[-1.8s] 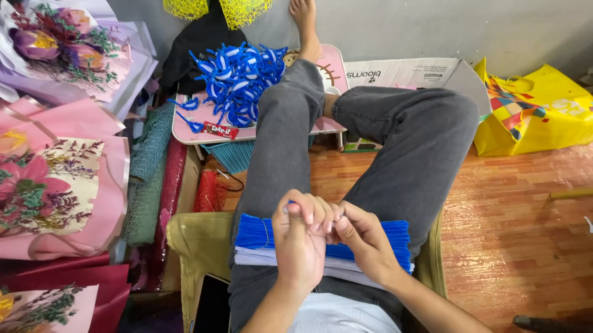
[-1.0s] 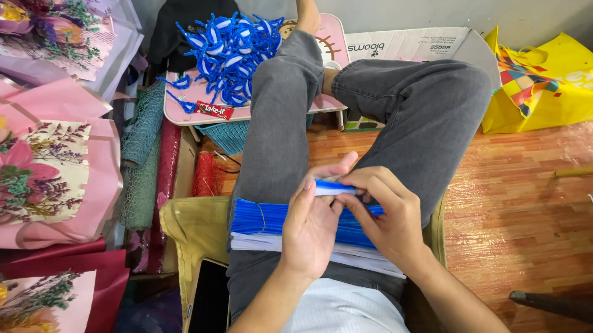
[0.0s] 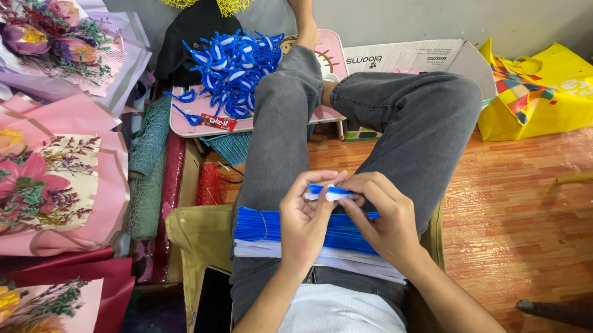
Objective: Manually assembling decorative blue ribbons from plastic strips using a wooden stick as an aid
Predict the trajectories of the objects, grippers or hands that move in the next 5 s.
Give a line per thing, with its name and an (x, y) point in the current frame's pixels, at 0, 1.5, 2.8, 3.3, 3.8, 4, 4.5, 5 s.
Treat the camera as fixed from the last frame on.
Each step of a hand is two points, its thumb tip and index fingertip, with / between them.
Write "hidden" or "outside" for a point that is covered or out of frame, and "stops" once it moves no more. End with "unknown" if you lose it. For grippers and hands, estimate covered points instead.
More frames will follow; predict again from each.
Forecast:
bunch of short blue and white pipe cleaners: (329, 192) (300, 175) (337, 220) (342, 203) (260, 178) (226, 184) (190, 202) (194, 205)
long blue pipe cleaner: hidden hidden (419, 189) (422, 202) (305, 184) (279, 185) (258, 178) (261, 178)
left hand: (332, 185)/(338, 172) (301, 170)/(311, 172) (344, 201)/(343, 215) (357, 215)/(341, 227) (251, 170)/(278, 178) (209, 181)/(236, 177) (167, 203)/(198, 190) (174, 210)/(203, 192)
right hand: (339, 196)/(338, 186) (322, 222)/(324, 220) (345, 224)/(356, 231) (342, 215)/(351, 220) (355, 193)/(340, 187) (332, 213)/(315, 200) (317, 216)/(314, 217) (304, 226)/(307, 228)

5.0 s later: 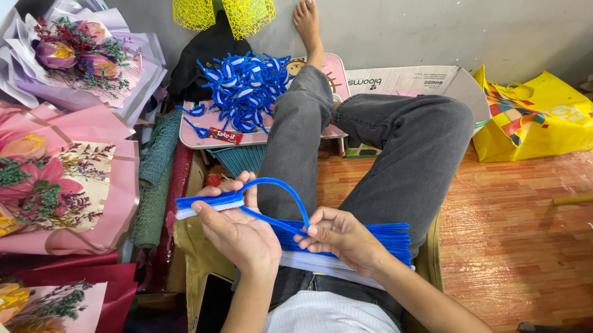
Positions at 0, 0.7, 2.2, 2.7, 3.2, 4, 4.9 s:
bunch of short blue and white pipe cleaners: (211, 203) (242, 181) (214, 190) (214, 187) (234, 171) (241, 167) (322, 192)
long blue pipe cleaner: (271, 182) (286, 177) (276, 199) (280, 199) (296, 205) (311, 204) (387, 266)
left hand: (195, 206)/(220, 192) (234, 176)/(255, 171) (211, 190)/(233, 189) (208, 182)/(230, 186) (230, 168)/(249, 160) (263, 174)/(283, 163) (340, 203)/(345, 193)
right hand: (308, 230)/(310, 232) (319, 234)/(316, 227) (320, 230)/(314, 224) (323, 220)/(335, 235) (343, 234)/(361, 254) (403, 251)/(362, 239) (349, 224)/(343, 224)

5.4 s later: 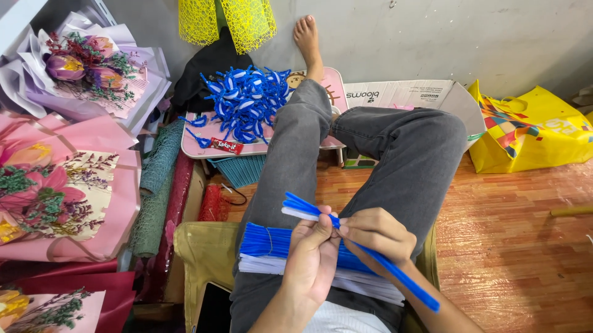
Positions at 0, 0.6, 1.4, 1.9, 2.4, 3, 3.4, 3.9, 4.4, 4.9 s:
bunch of short blue and white pipe cleaners: (310, 211) (366, 300) (314, 204) (309, 220) (311, 216) (310, 208) (313, 208) (333, 192) (311, 182) (338, 195)
long blue pipe cleaner: (385, 264) (375, 231) (398, 254) (403, 245) (400, 214) (366, 259) (385, 199) (340, 219) (309, 213) (321, 217)
left hand: (327, 216)/(326, 210) (363, 267)/(387, 286) (334, 215)/(331, 209) (336, 219)/(336, 222) (339, 218)/(336, 216) (334, 211)/(331, 211) (338, 210)/(335, 213) (320, 206)/(342, 190) (321, 196)/(338, 198) (340, 207)/(353, 201)
right hand: (343, 235)/(342, 233) (354, 240)/(340, 232) (340, 230)/(344, 225) (346, 230)/(347, 226) (347, 222)/(350, 221) (345, 217)/(350, 204) (342, 218)/(341, 211) (347, 214)/(342, 201) (334, 227)/(328, 231) (366, 200)/(364, 200)

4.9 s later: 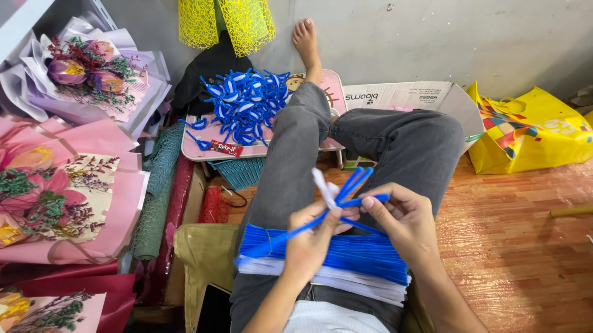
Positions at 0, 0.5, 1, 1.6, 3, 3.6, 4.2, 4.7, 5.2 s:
bunch of short blue and white pipe cleaners: (337, 196) (322, 195) (360, 210) (360, 210) (350, 209) (354, 225) (360, 221) (358, 234) (354, 220)
long blue pipe cleaner: (320, 218) (297, 214) (308, 225) (307, 217) (318, 217) (327, 224) (336, 193) (374, 217) (323, 179)
left hand: (339, 209)/(352, 203) (324, 201)/(337, 201) (348, 213)/(351, 212) (341, 213)/(345, 211) (347, 215)/(354, 211) (355, 227)/(360, 234) (349, 218)/(350, 223) (354, 229)/(358, 232) (342, 217)/(345, 216)
right hand: (365, 201)/(363, 202) (354, 211)/(352, 206) (359, 215)/(361, 214) (357, 213)/(358, 212) (370, 201)/(367, 194) (375, 204)/(372, 204) (374, 204)/(364, 193) (372, 216)/(368, 214) (410, 182)/(374, 171)

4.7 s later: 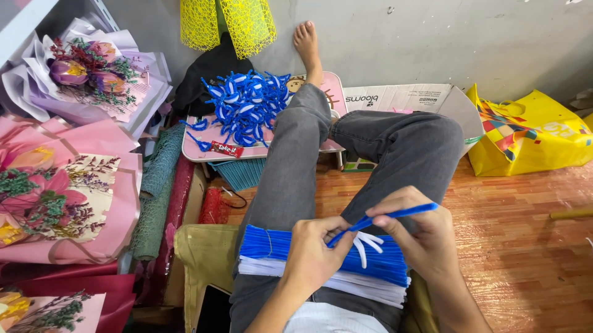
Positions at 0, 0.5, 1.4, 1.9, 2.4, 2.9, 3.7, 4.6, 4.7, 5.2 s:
bunch of short blue and white pipe cleaners: (359, 236) (355, 222) (278, 179) (290, 183) (317, 194) (337, 213) (347, 239) (343, 225) (342, 220) (340, 194)
long blue pipe cleaner: (375, 219) (325, 181) (260, 187) (259, 179) (312, 163) (356, 175) (383, 204) (365, 200) (360, 195) (352, 208)
thin wooden stick: hidden hidden hidden hidden hidden (406, 189) (433, 163) (402, 159) (391, 158) (351, 267)
left hand: (356, 230)/(359, 233) (344, 219)/(346, 218) (272, 187)/(279, 178) (282, 189)/(288, 185) (305, 196)/(309, 195) (328, 208)/(331, 203) (346, 226)/(346, 224) (336, 220)/(334, 223) (320, 211)/(330, 212) (338, 170)/(337, 176)
right hand: (374, 217)/(370, 215) (411, 185)/(375, 173) (333, 245)/(349, 249) (319, 279)/(324, 280) (325, 292)/(321, 293) (408, 201)/(396, 182) (435, 179)/(419, 170) (417, 171)/(411, 170) (403, 172)/(401, 170) (376, 271)/(368, 259)

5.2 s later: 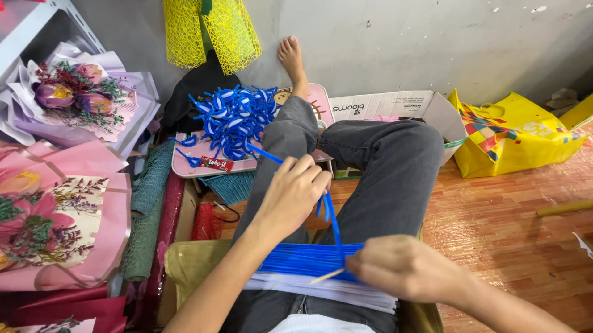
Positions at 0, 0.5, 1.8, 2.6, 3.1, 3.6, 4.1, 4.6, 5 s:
bunch of short blue and white pipe cleaners: (322, 203) (334, 258) (322, 233) (278, 205) (340, 233) (339, 238) (338, 238) (283, 183) (334, 202)
long blue pipe cleaner: (333, 217) (362, 210) (331, 237) (335, 241) (336, 204) (336, 215) (337, 224) (260, 171) (338, 187)
thin wooden stick: (332, 275) (385, 166) hidden (340, 258) (338, 198) (342, 211) (342, 223) hidden hidden
left hand: (320, 180)/(319, 186) (335, 240)/(345, 214) (317, 211)/(319, 214) (325, 222)/(330, 213) (318, 231)/(339, 225) (327, 229)/(328, 204) (328, 230)/(327, 195) (307, 200)/(329, 188) (336, 194)/(314, 159)
right hand: (355, 277)/(348, 266) (402, 174)/(403, 176) (352, 254)/(362, 261) (363, 248)/(364, 249) (358, 203)/(358, 205) (358, 211)/(364, 221) (353, 223)/(359, 227) (345, 203)/(339, 209) (353, 187)/(351, 185)

